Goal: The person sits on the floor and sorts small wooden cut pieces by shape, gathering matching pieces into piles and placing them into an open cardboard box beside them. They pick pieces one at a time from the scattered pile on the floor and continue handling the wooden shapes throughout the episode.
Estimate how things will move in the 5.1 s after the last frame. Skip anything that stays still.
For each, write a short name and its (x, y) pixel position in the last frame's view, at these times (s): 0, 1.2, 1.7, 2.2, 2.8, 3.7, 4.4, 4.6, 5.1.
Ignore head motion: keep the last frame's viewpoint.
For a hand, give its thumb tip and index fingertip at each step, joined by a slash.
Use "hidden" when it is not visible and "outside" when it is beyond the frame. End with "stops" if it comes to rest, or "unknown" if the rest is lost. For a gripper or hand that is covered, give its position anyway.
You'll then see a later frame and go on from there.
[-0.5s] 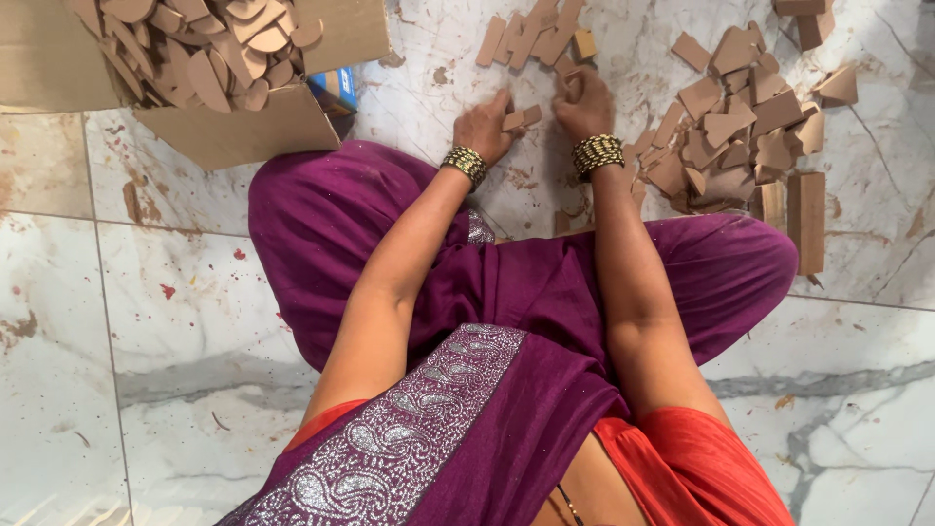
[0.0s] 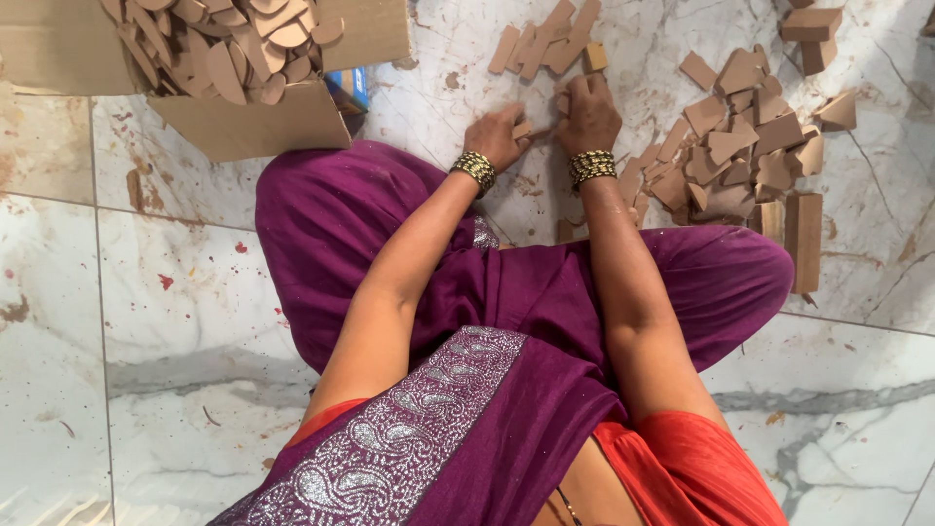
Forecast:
bunch of flat wooden strips: (526, 129) (514, 136) (488, 12) (370, 7) (593, 105) hidden hidden hidden hidden
left hand: (532, 136)/(522, 119) (496, 96)/(543, 94) outside outside (603, 91)/(587, 56) (525, 150)/(464, 58) (510, 139)/(464, 60) (507, 119)/(467, 44) (494, 61)/(489, 40)
right hand: (570, 109)/(570, 92) (544, 97)/(541, 83) (605, 74)/(602, 70) (569, 84)/(566, 79) (626, 64)/(582, 62) outside (533, 133)/(555, 105) (534, 134)/(551, 123) (528, 146)/(552, 131)

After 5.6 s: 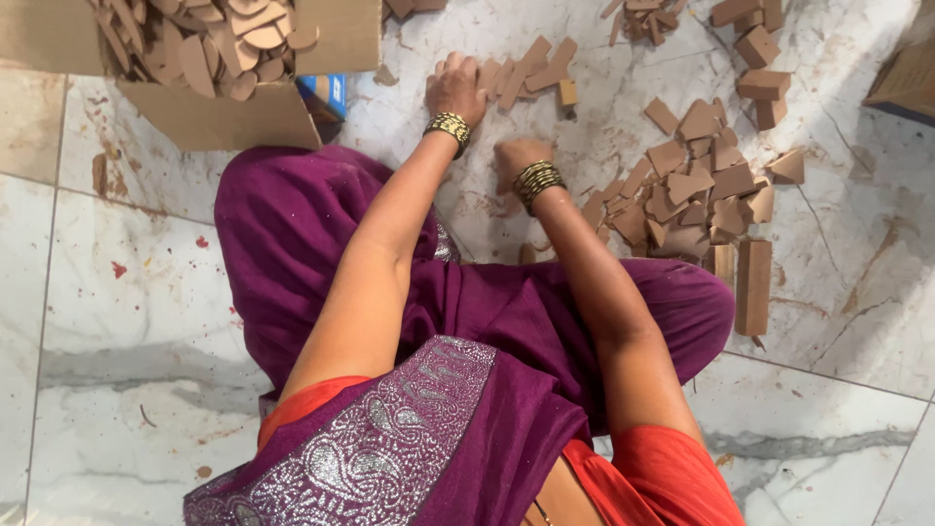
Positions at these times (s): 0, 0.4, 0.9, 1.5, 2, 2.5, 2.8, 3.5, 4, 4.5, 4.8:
flat wooden strip: (520, 172) (522, 174) (525, 177) (607, 84) hidden hidden hidden hidden hidden hidden hidden
flat wooden strip: (500, 79) (500, 79) (503, 61) (508, 36) (527, 47) (568, 60) (596, 69) hidden hidden hidden hidden
flat wooden strip: (513, 85) (513, 85) (513, 85) (513, 85) (513, 85) (513, 85) (513, 85) (508, 117) hidden hidden hidden
flat wooden strip: hidden hidden hidden (530, 67) (530, 67) (504, 57) (504, 83) (498, 82) (516, 101) (498, 121) (546, 130)
left hand: (486, 89)/(478, 70) (478, 78)/(475, 63) (515, 100)/(515, 69) (508, 48)/(511, 44) (511, 55)/(519, 41) (505, 61)/(495, 54) (505, 103)/(498, 62) (496, 83)/(489, 71) (508, 103)/(504, 100) (500, 126)/(497, 119) (540, 144)/(536, 135)
right hand: (506, 191)/(509, 168) (505, 165)/(503, 154) (513, 154)/(508, 147) (616, 47)/(604, 41) (528, 107)/(540, 89) (517, 136)/(530, 120) (608, 73)/(597, 58) (511, 130)/(507, 108) (511, 157)/(524, 139) (517, 133)/(526, 128) (552, 111)/(531, 119)

